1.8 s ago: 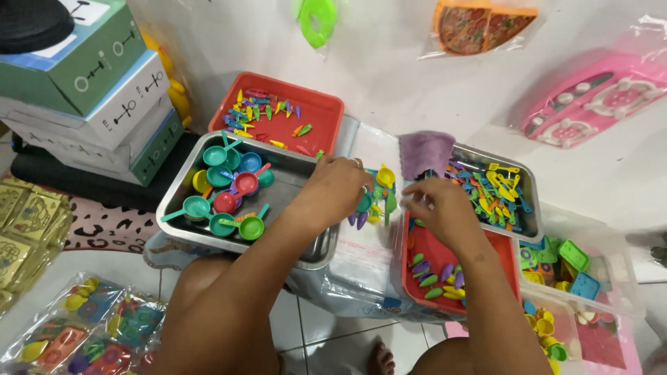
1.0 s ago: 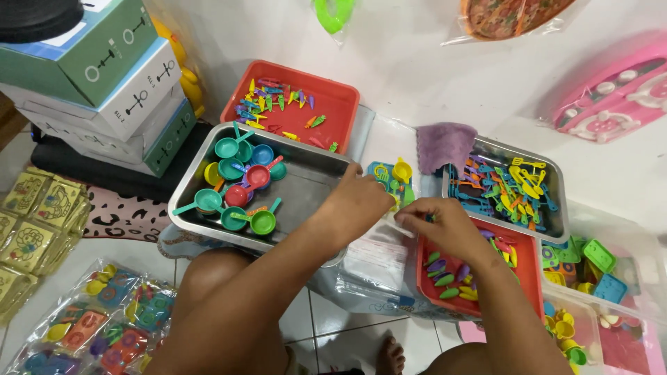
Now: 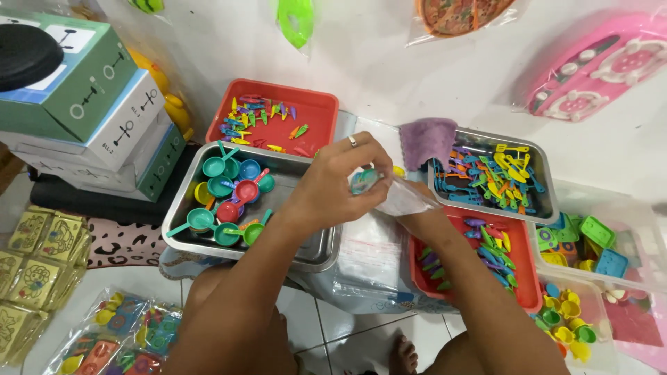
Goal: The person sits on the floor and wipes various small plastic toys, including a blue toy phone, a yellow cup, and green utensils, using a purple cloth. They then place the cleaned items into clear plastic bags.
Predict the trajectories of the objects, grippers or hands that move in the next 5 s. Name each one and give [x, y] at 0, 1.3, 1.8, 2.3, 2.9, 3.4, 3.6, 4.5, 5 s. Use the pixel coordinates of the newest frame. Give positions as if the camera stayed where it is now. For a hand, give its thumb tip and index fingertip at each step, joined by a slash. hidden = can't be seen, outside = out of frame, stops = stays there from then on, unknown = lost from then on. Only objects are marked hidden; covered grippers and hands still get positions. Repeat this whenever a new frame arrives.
clear plastic bag: [396, 196] [424, 133] [384, 134] [369, 125] [364, 120] [390, 139] [397, 175] [419, 205] [422, 212]
blue toy stove with yellow burners: [367, 182] [367, 182] [367, 182] [361, 184] [368, 155] [464, 165] [435, 182] [495, 158] [479, 176]
left hand: [389, 183]/[387, 176] [387, 179]/[381, 109] [364, 139]/[367, 130] [351, 133]/[354, 125] [345, 130]/[350, 122] [382, 153]/[389, 143] [403, 176]/[409, 159] [414, 193]/[424, 187] [418, 192]/[427, 179]
right hand: [386, 196]/[384, 193] [389, 192]/[415, 157] [430, 154]/[414, 137] [364, 204]/[359, 156] [377, 166]/[382, 126] [503, 155]/[480, 158] [456, 163]/[457, 173] [509, 155]/[492, 146] [495, 169]/[477, 165]

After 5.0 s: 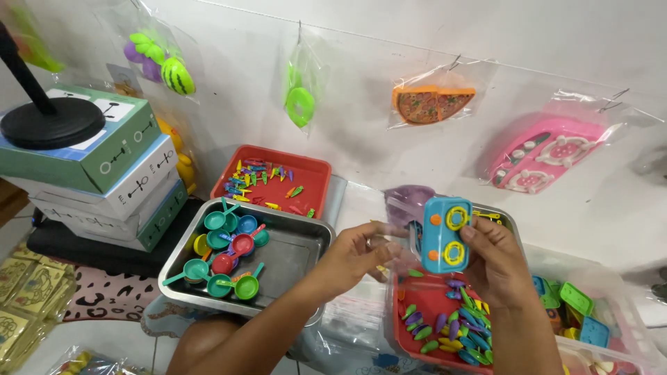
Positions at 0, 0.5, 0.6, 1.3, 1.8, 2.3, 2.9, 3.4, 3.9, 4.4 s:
clear plastic bag: [401, 266] [399, 290] [394, 283] [380, 287] [376, 286] [376, 281] [374, 279] [374, 278] [372, 278] [382, 260]
blue toy stove with yellow burners: [446, 234] [432, 226] [421, 226] [432, 222] [419, 223] [411, 234] [402, 233] [400, 236] [400, 251] [385, 246]
left hand: [397, 247]/[406, 237] [391, 247]/[402, 244] [388, 239]/[393, 233] [394, 250]/[396, 243] [393, 249]/[397, 240] [390, 245]/[395, 236] [394, 240]/[396, 230] [387, 242]/[393, 221] [388, 240]/[400, 224] [377, 226]/[387, 221]
right hand: [464, 230]/[449, 227] [445, 221]/[440, 224] [433, 221]/[428, 227] [445, 226]/[442, 216] [426, 224]/[425, 215] [419, 234]/[428, 206] [412, 236]/[420, 215] [409, 238]/[406, 219] [397, 247]/[391, 227] [406, 250]/[417, 224]

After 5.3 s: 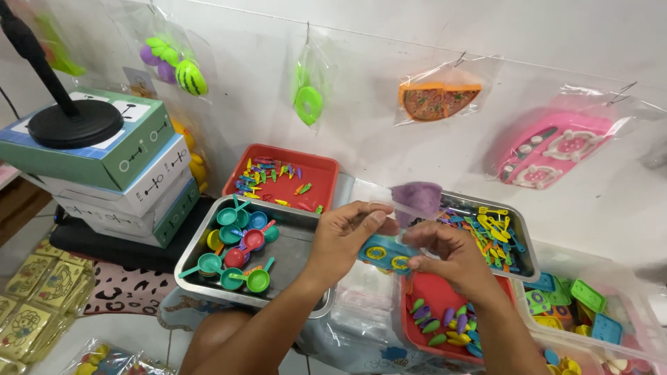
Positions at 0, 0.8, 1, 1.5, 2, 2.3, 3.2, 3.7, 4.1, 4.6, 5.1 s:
clear plastic bag: [384, 260] [400, 249] [397, 203] [405, 209] [415, 199] [414, 194] [397, 228] [376, 240] [379, 230] [373, 233] [375, 228]
blue toy stove with yellow burners: [389, 255] [396, 261] [391, 235] [389, 249] [381, 252] [389, 249] [397, 258] [364, 277] [367, 260] [361, 270] [363, 265]
left hand: [386, 215]/[393, 208] [400, 240]/[401, 233] [392, 226]/[391, 218] [395, 232]/[393, 209] [394, 229]/[394, 215] [393, 232]/[395, 225] [395, 248]/[398, 223] [375, 219]/[384, 213] [377, 215]/[387, 211] [381, 219]/[389, 219] [378, 217]/[386, 213]
right hand: [408, 261]/[409, 236] [425, 239]/[430, 204] [406, 245]/[407, 229] [409, 238]/[411, 236] [404, 244]/[404, 239] [410, 239]/[407, 233] [414, 238]/[411, 231] [414, 235]/[401, 226] [387, 224]/[394, 222] [388, 240]/[383, 224] [379, 238]/[375, 228]

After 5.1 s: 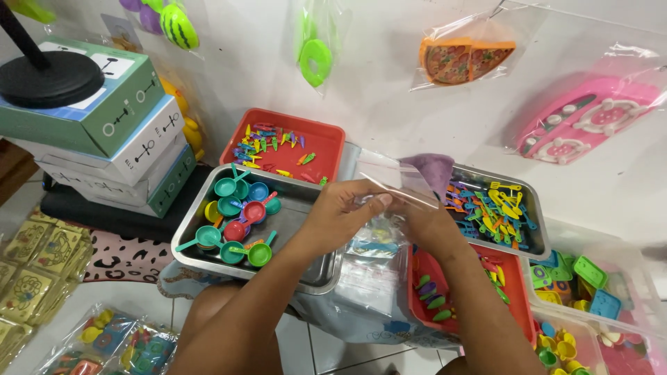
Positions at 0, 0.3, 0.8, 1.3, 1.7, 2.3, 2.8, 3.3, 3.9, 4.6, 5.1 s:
clear plastic bag: [388, 208] [386, 205] [382, 203] [385, 206] [387, 220] [386, 224] [392, 218] [395, 226] [394, 233] [400, 226] [411, 200]
blue toy stove with yellow burners: [373, 248] [371, 242] [371, 248] [370, 255] [374, 256] [377, 257] [383, 261] [385, 265] [386, 270] [388, 266] [384, 252]
green toy utensil set: hidden [395, 210] [445, 174] [451, 221] [457, 197] [422, 197] [485, 184] [464, 188] [441, 210] [413, 209] [391, 241]
left hand: [391, 197]/[400, 193] [385, 191]/[394, 184] [387, 182]/[397, 175] [390, 189]/[401, 173] [408, 206]/[420, 200] [400, 192]/[407, 184] [409, 206]/[416, 188] [419, 221]/[422, 196] [422, 225]/[423, 199] [424, 242]/[426, 201] [411, 210]/[414, 200]
right hand: [387, 216]/[382, 205] [401, 208]/[400, 201] [461, 181]/[464, 161] [472, 199]/[482, 194] [477, 187]/[489, 182] [445, 197]/[447, 177] [512, 180]/[512, 175] [484, 194]/[494, 186] [461, 203]/[461, 202] [441, 212]/[446, 204] [412, 234]/[422, 186]

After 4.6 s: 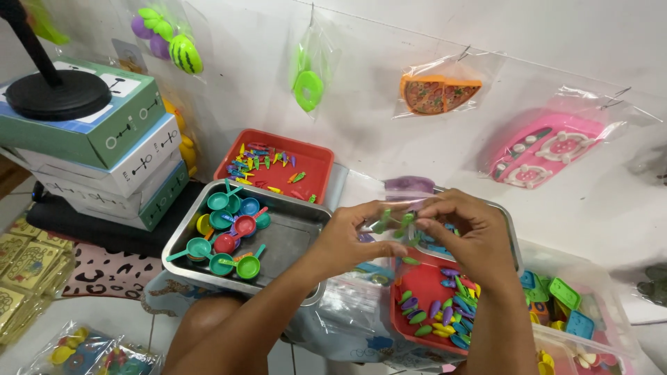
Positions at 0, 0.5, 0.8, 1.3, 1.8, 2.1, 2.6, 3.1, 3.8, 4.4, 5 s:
clear plastic bag: [384, 237] [394, 214] [424, 189] [394, 214] [392, 203] [385, 206] [399, 211] [400, 213] [406, 211] [410, 214] [412, 216]
blue toy stove with yellow burners: [372, 273] [369, 262] [385, 238] [365, 232] [362, 209] [354, 208] [360, 216] [364, 217] [368, 215] [371, 217] [375, 221]
green toy utensil set: [396, 222] [376, 252] [399, 217] [389, 213] [392, 200] [391, 209] [401, 211] [404, 209] [415, 210] [415, 207] [415, 213]
left hand: [405, 251]/[407, 214] [395, 223]/[397, 214] [389, 247]/[392, 205] [371, 223]/[371, 212] [365, 202]/[358, 193] [360, 196]/[357, 191] [375, 225]/[359, 195] [383, 220]/[368, 201] [385, 222]/[372, 197] [384, 223]/[375, 203] [383, 226]/[376, 209]
right hand: [421, 225]/[426, 218] [395, 246]/[405, 202] [416, 217]/[419, 205] [417, 206]/[403, 194] [410, 203]/[406, 208] [406, 211]/[407, 212] [394, 213]/[392, 206] [391, 207]/[392, 204] [392, 212]/[400, 204] [393, 209]/[398, 204] [396, 211]/[403, 210]

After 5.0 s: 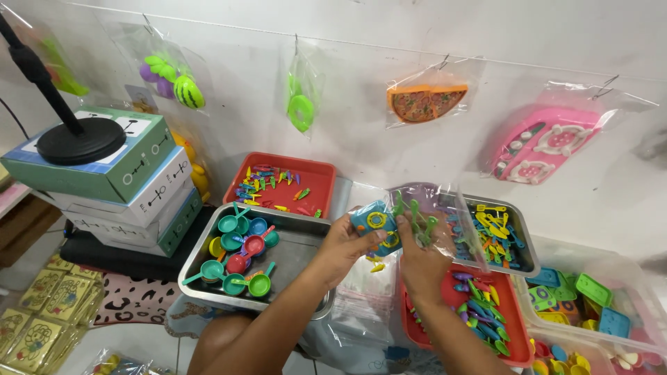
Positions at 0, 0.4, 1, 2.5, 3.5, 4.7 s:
clear plastic bag: [412, 222] [404, 213] [396, 210] [391, 208] [352, 209] [409, 203]
blue toy stove with yellow burners: [376, 229] [372, 227] [357, 222] [334, 199] [319, 181] [359, 199]
green toy utensil set: [415, 219] [407, 206] [399, 209] [376, 204] [355, 222] [419, 205]
left hand: [384, 234]/[377, 217] [381, 229]/[374, 212] [366, 232]/[360, 210] [342, 203]/[336, 185] [325, 178]/[311, 164] [365, 214]/[357, 192]
right hand: [395, 218]/[402, 217] [397, 216]/[395, 210] [502, 193]/[458, 181] [468, 205]/[461, 197] [399, 241]/[395, 235] [530, 222]/[449, 213]

